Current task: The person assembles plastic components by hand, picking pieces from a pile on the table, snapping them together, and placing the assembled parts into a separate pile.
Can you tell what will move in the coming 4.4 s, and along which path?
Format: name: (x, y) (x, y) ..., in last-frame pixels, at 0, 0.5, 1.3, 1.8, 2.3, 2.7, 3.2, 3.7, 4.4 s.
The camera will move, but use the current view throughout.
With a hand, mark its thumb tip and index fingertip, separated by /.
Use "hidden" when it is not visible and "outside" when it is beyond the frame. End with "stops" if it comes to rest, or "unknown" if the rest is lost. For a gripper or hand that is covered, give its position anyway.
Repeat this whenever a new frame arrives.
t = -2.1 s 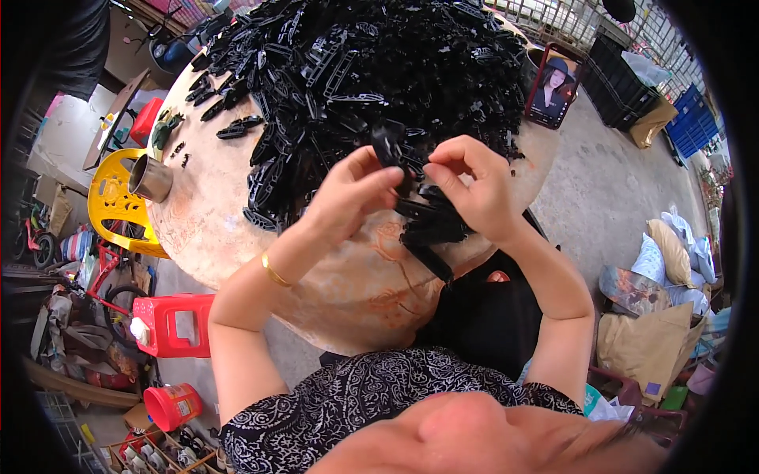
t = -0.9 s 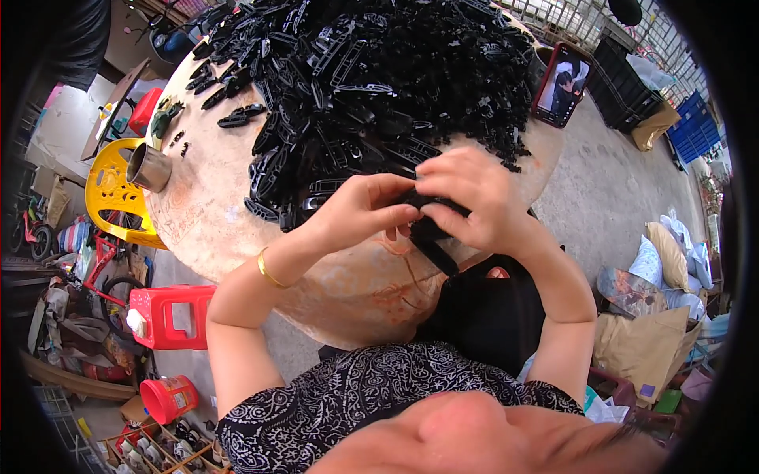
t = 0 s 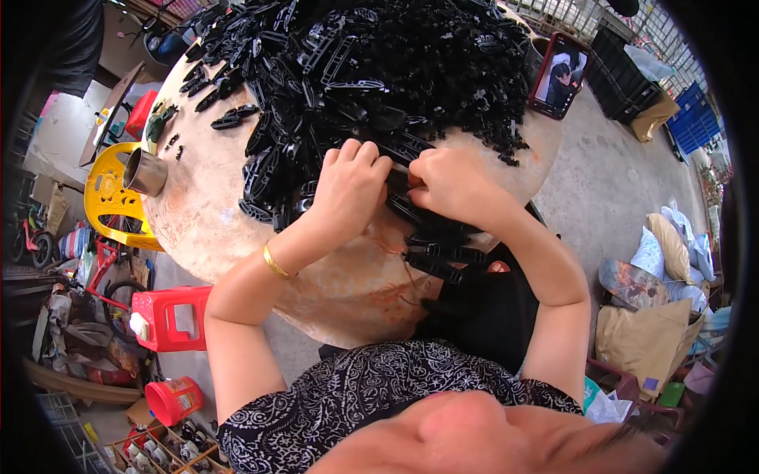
black plastic oval shell: (396, 180) (387, 164) (392, 175) (414, 214) (395, 237) stops
black plastic oval shell: hidden hidden hidden hidden (416, 154) (403, 144) (407, 157) (400, 193) hidden
small black plastic insert: hidden hidden hidden hidden hidden (422, 136) (417, 154) hidden hidden
left hand: (377, 184)/(385, 162) (381, 165)/(383, 138) (396, 183)/(393, 157) (416, 220)/(415, 188) (388, 168)/(395, 156) (387, 136)/(392, 127) (395, 152)/(408, 138) (404, 163)/(418, 186) (418, 224)/(431, 188)
right hand: (412, 195)/(421, 186) (418, 160)/(425, 152) (410, 187)/(407, 168) (447, 131)/(442, 123) (448, 142)/(458, 136) (436, 149)/(442, 139) (432, 162)/(435, 153) (440, 187)/(427, 180) (439, 179)/(429, 161)

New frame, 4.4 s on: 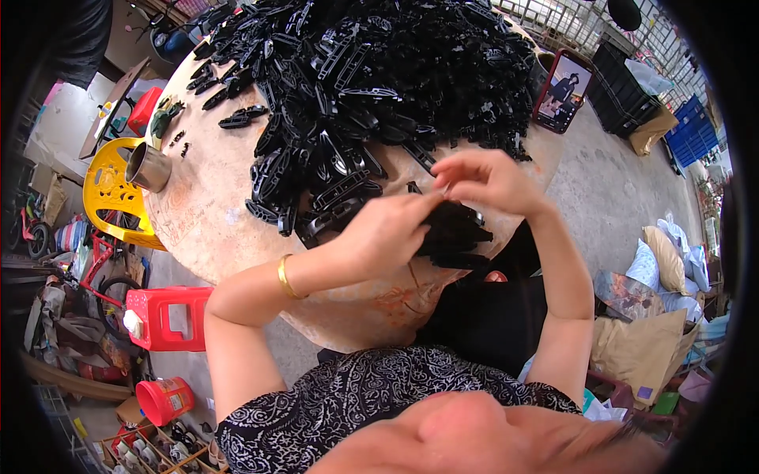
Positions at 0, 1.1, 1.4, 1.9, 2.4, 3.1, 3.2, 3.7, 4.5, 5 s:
black plastic oval shell: hidden (423, 173) (416, 167) (413, 171) (414, 190) (416, 216) stops
black plastic oval shell: hidden hidden hidden hidden hidden (386, 162) (391, 157) (423, 168) stops
left hand: (425, 230)/(438, 195) (420, 178)/(420, 153) (421, 178)/(418, 156) (418, 186)/(415, 157) (441, 265)/(459, 228) (396, 166)/(390, 156) (396, 149)/(386, 143) (404, 161)/(411, 147) (405, 162)/(409, 144) (414, 171)/(409, 141)
right hand: (447, 187)/(436, 169) (453, 159)/(449, 146) (445, 173)/(445, 164) (437, 192)/(428, 169) (458, 149)/(460, 134) (454, 147)/(455, 141) (455, 143)/(454, 139) (445, 161)/(444, 149) (442, 171)/(446, 158) (433, 181)/(432, 161)

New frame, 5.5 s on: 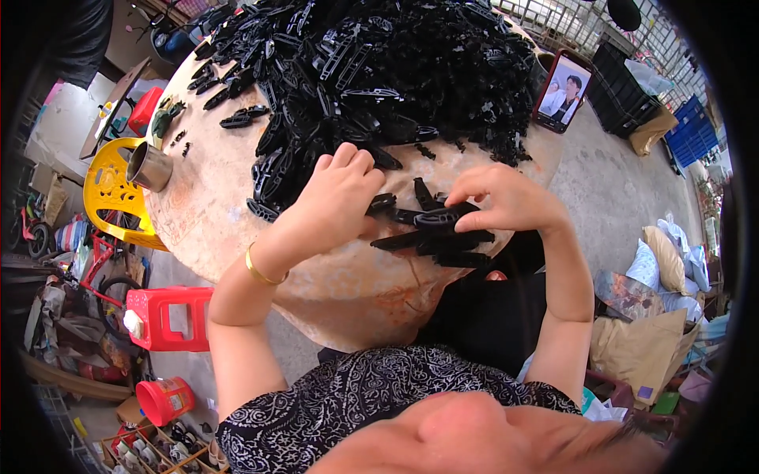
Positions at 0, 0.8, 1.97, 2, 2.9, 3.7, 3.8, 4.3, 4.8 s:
black plastic oval shell: hidden (404, 184) (422, 191) (425, 202) hidden hidden hidden hidden hidden
black plastic oval shell: hidden hidden hidden hidden (403, 162) (406, 196) (404, 201) (426, 194) (488, 220)
left hand: (369, 222)/(379, 186) (411, 200)/(410, 174) (415, 204)/(422, 179) (419, 214)/(428, 189) (395, 162)/(392, 139) (405, 166)/(423, 170) (407, 172)/(420, 181) (416, 208)/(425, 178) (421, 203)/(439, 177)
right hand: (459, 218)/(452, 202) (429, 183)/(425, 175) (444, 199)/(435, 174) (449, 189)/(439, 166) (455, 153)/(453, 137) (435, 194)/(430, 181) (438, 198)/(428, 185) (438, 202)/(431, 175) (467, 134)/(469, 128)

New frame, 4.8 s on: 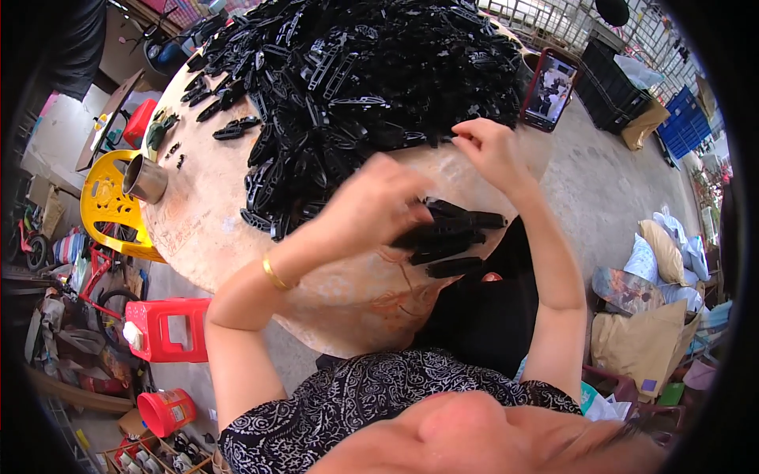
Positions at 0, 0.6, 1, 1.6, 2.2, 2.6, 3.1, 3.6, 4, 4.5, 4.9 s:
black plastic oval shell: hidden (378, 130) (401, 177) (397, 188) (407, 190) (410, 193) (426, 218) (451, 234) stops
black plastic oval shell: hidden hidden hidden hidden hidden hidden hidden hidden hidden (347, 134) (401, 178)
small black plastic insert: hidden hidden hidden hidden hidden hidden hidden hidden hidden (453, 131) (428, 153)
left hand: (411, 209)/(428, 182) (359, 136)/(365, 120) (410, 187)/(408, 169) (409, 191)/(413, 178) (413, 200)/(418, 179) (408, 204)/(408, 186) (417, 222)/(425, 205) (391, 130)/(389, 130) (391, 127)/(390, 116) (356, 103)/(351, 100) (407, 194)/(407, 169)
right hand: (456, 138)/(458, 132) (448, 153)/(453, 150) (447, 163)/(447, 155) (434, 196)/(428, 190) (436, 190)/(436, 185) (430, 204)/(426, 182) (459, 141)/(453, 129) (462, 153)/(453, 148) (458, 147)/(455, 141) (457, 133)/(451, 124) (439, 160)/(432, 147)

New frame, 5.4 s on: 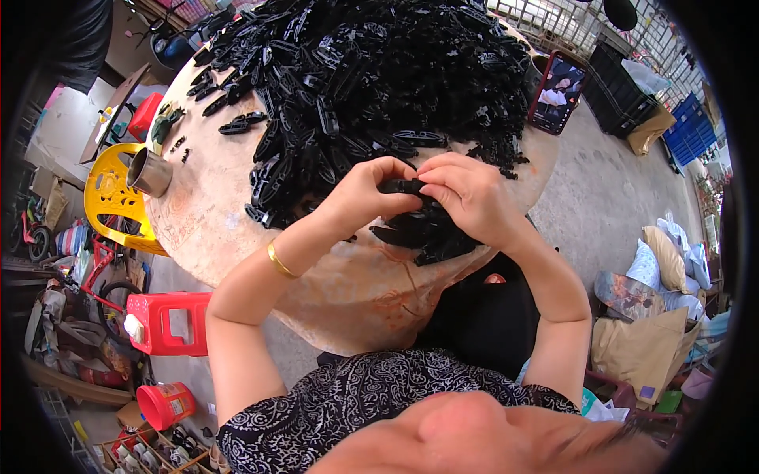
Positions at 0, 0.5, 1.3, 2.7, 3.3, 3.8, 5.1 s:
black plastic oval shell: (402, 187) (412, 189) (429, 214) (429, 214) (429, 214) (429, 214) hidden
left hand: (420, 203)/(415, 186) (413, 197)/(415, 167) (398, 156)/(400, 140) (401, 160)/(412, 166) (420, 179)/(420, 155) (419, 184)/(419, 157) (390, 144)/(394, 147)
right hand: (429, 187)/(426, 177) (433, 201)/(429, 176) (445, 149)/(457, 149) (445, 163)/(448, 157) (440, 176)/(441, 170) (429, 190)/(425, 167) (448, 167)/(451, 162)

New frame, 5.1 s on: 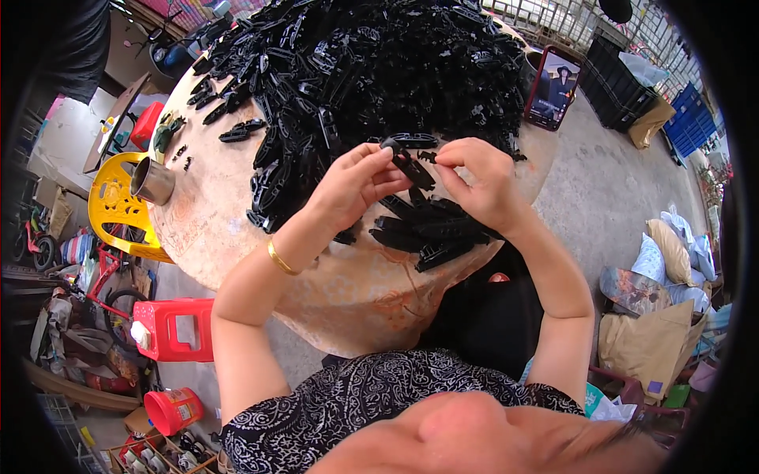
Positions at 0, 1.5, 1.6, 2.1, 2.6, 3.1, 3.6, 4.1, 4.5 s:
black plastic oval shell: (409, 165) (482, 223) (477, 221) hidden hidden hidden hidden hidden hidden
black plastic oval shell: hidden hidden hidden (443, 178) (464, 172) (464, 172) hidden hidden hidden
black plastic oval shell: hidden hidden hidden hidden (388, 148) (412, 167) (406, 197) (405, 198) (408, 191)
small black plastic insert: hidden (468, 152) (465, 152) (447, 156) (454, 147) (423, 164) hidden hidden hidden
left hand: (386, 147)/(390, 149) (442, 259)/(463, 225) (443, 236)/(454, 196) (406, 181)/(418, 162) (392, 162)/(396, 138) (409, 175)/(416, 153) (407, 167)/(425, 177) (407, 172)/(420, 187) (417, 202)/(425, 186)
right hand: (443, 166)/(446, 162) (477, 153)/(469, 142) (472, 156)/(465, 147) (451, 149)/(445, 142) (458, 139)/(445, 124) (442, 167)/(439, 160) (436, 190)/(431, 187) (436, 191)/(430, 187) (437, 197)/(428, 185)

